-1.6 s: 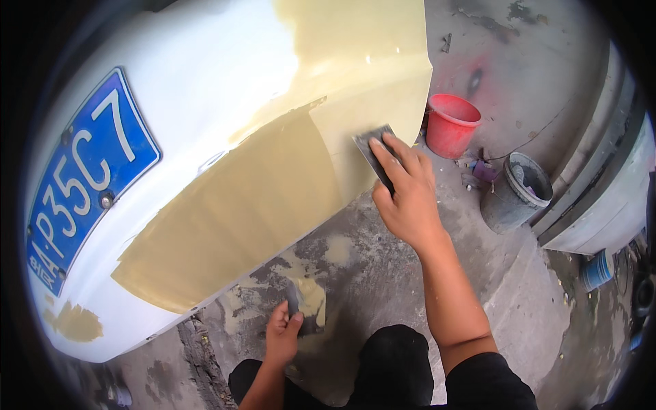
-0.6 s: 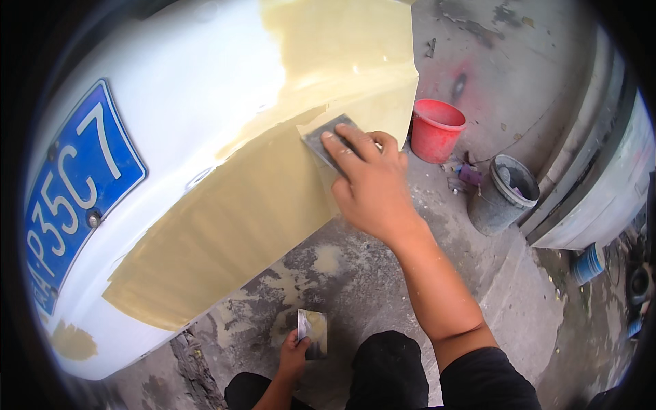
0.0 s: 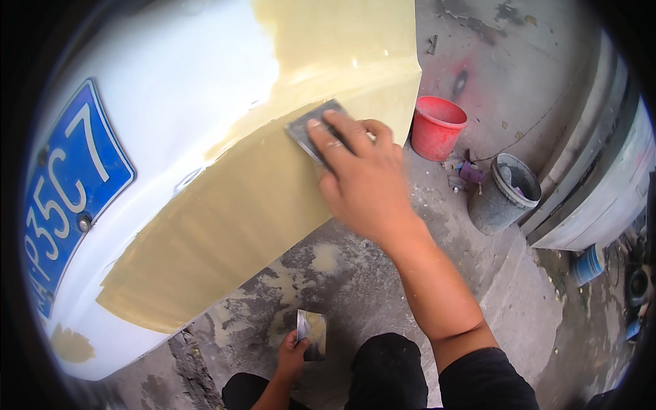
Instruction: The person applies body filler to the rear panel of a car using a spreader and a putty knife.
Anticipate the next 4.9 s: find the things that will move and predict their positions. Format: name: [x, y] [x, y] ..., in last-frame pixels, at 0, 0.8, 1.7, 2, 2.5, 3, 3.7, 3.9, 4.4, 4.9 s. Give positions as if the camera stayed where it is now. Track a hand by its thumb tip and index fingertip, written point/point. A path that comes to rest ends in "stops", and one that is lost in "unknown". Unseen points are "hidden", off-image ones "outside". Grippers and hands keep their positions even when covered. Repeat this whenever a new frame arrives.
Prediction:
small grey metal spreader: [318, 130] [331, 160] [350, 225] [340, 276] [372, 138] [261, 179] [355, 126] [314, 139] [339, 135] [345, 301]
wide putty knife blade loaded with filler: [312, 334] hidden [304, 325] [293, 305] [267, 316] [258, 321] [252, 328] [250, 325] [256, 314] [271, 274]
right hand: [337, 173]/[320, 129] [344, 194]/[325, 156] [347, 245]/[337, 222] [347, 308]/[335, 282] [364, 164]/[375, 125] [265, 217]/[263, 165] [348, 156]/[363, 114] [308, 173]/[322, 131] [333, 166]/[346, 127] [350, 326]/[330, 298]

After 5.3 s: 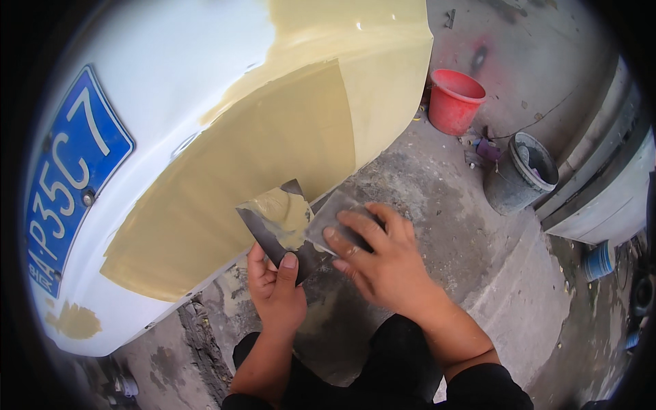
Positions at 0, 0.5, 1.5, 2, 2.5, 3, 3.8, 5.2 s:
small grey metal spreader: [338, 223] [352, 206] [372, 74] [367, 75] [360, 84] [367, 126] [370, 185] [358, 143]
wide putty knife blade loaded with filler: [282, 228] [311, 209] [323, 255] [327, 231] [324, 230] [312, 228] [307, 230] [290, 222]
left hand: [290, 258]/[267, 229] [317, 252]/[300, 223] [324, 280]/[308, 256] [323, 252]/[313, 227] [320, 248]/[312, 225] [309, 248]/[297, 223] [309, 251]/[289, 225] [294, 243]/[268, 218]
right hand: [350, 263]/[339, 235] [357, 250]/[348, 220] [369, 106]/[363, 71] [370, 111]/[363, 72] [362, 119]/[353, 79] [367, 157]/[358, 122] [363, 201]/[360, 181] [356, 173]/[350, 137]

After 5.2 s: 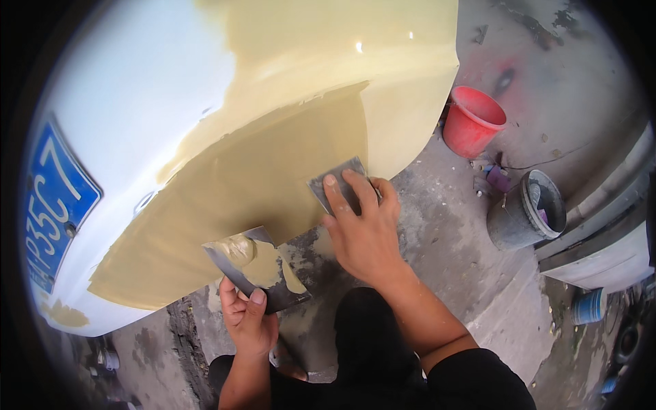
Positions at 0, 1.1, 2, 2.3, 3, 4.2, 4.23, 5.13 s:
small grey metal spreader: [341, 188] [395, 272] [428, 287] [444, 233] [426, 149] [380, 111] [379, 113] [377, 201]
wide putty knife blade loaded with filler: [257, 270] [285, 263] [353, 288] [372, 265] [330, 245] [327, 252] [327, 252] [305, 254]
left hand: [258, 294]/[237, 261] [291, 295]/[260, 261] [342, 296]/[345, 264] [359, 285]/[351, 245] [319, 265]/[312, 236] [315, 267]/[315, 241] [315, 267]/[314, 241] [297, 270]/[290, 240]
right hand: [336, 220]/[331, 183] [409, 280]/[392, 260] [431, 301]/[423, 300] [439, 250]/[431, 224] [428, 189]/[425, 139] [388, 158]/[372, 107] [387, 161]/[371, 110] [373, 225]/[364, 200]

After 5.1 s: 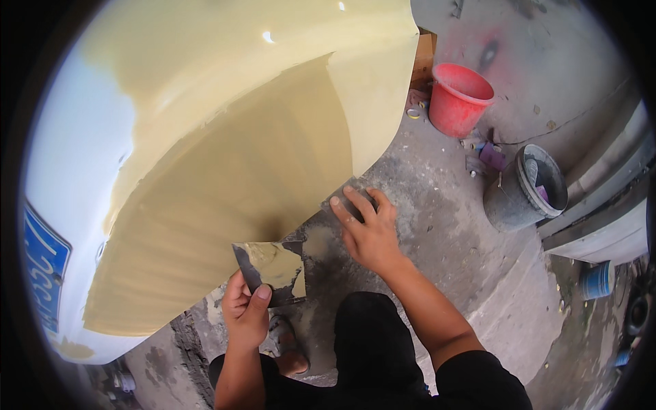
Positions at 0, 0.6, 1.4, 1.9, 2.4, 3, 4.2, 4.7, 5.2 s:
small grey metal spreader: [351, 203] [338, 296] [283, 138] [311, 132] [334, 196] [374, 172] [397, 175] [357, 77] [358, 104]
wide putty knife blade loaded with filler: [272, 273] [272, 270] [241, 275] [237, 276] [234, 276] [242, 272] [251, 260] [265, 261] [267, 262]
left hand: [265, 291]/[256, 260] [273, 297]/[251, 263] [241, 304]/[216, 267] [240, 304]/[214, 267] [236, 306]/[209, 271] [241, 299]/[219, 265] [255, 289]/[232, 258] [264, 285]/[244, 254] [266, 286]/[247, 255]
right hand: [351, 229]/[335, 204] [345, 325]/[329, 308] [294, 187]/[285, 118] [318, 184]/[301, 123] [336, 225]/[321, 197] [370, 207]/[369, 169] [385, 213]/[386, 178] [359, 123]/[356, 80] [361, 141]/[355, 98]

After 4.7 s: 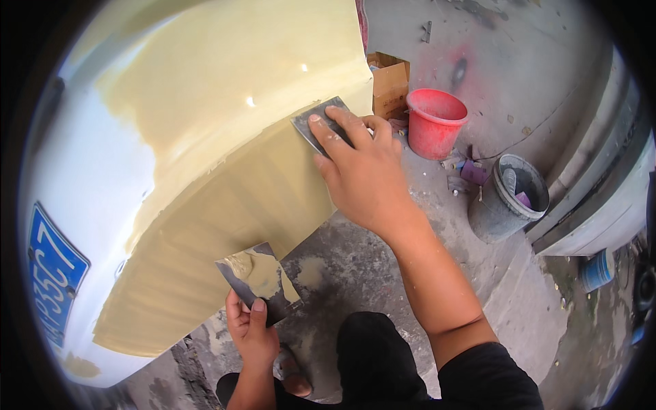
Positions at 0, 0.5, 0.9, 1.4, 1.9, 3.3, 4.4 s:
small grey metal spreader: [321, 124] [324, 145] [340, 125] [328, 148] [341, 197] [363, 107] [351, 212]
wide putty knife blade loaded with filler: [259, 282] [262, 282] [263, 281] [267, 279] [266, 284] [278, 285] [278, 284]
left hand: [260, 302]/[242, 276] [261, 302]/[244, 277] [262, 302]/[246, 276] [265, 299]/[248, 274] [263, 302]/[248, 278] [276, 301]/[261, 277] [275, 304]/[259, 279]
right hand: [326, 161]/[320, 126] [329, 175]/[321, 141] [344, 155]/[336, 122] [332, 183]/[323, 148] [340, 223]/[333, 197] [370, 141]/[360, 106] [345, 235]/[344, 212]

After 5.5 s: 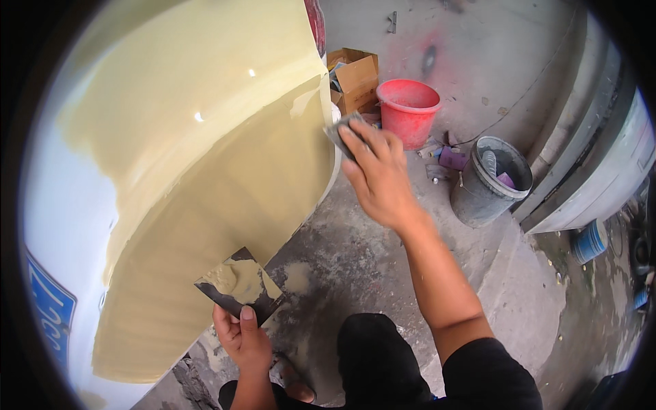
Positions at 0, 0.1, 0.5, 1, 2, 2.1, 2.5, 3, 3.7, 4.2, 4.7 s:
small grey metal spreader: [346, 135] [335, 112] [322, 134] [337, 109] [331, 149] [333, 158] [329, 192] [319, 266] [292, 106] [318, 96] [311, 110]
wide putty knife blade loaded with filler: [241, 287] [239, 288] [220, 288] [204, 287] [203, 291] [202, 291] [207, 295] [251, 287] [233, 302] stops
left hand: [244, 311]/[223, 289] [242, 309]/[223, 288] [223, 310]/[204, 290] [207, 308]/[198, 296] [207, 311]/[195, 297] [205, 312]/[193, 299] [210, 316]/[197, 299] [254, 310]/[238, 286] [238, 320]/[224, 298] [233, 323]/[219, 301] [231, 322]/[217, 301]
right hand: [347, 170]/[344, 138] [338, 145]/[334, 111] [324, 163]/[318, 130] [336, 142]/[331, 111] [333, 175]/[327, 147] [333, 182]/[328, 155] [325, 212]/[326, 187] [318, 300]/[302, 269] [297, 128]/[308, 98] [315, 122]/[324, 92] [309, 132]/[319, 103]

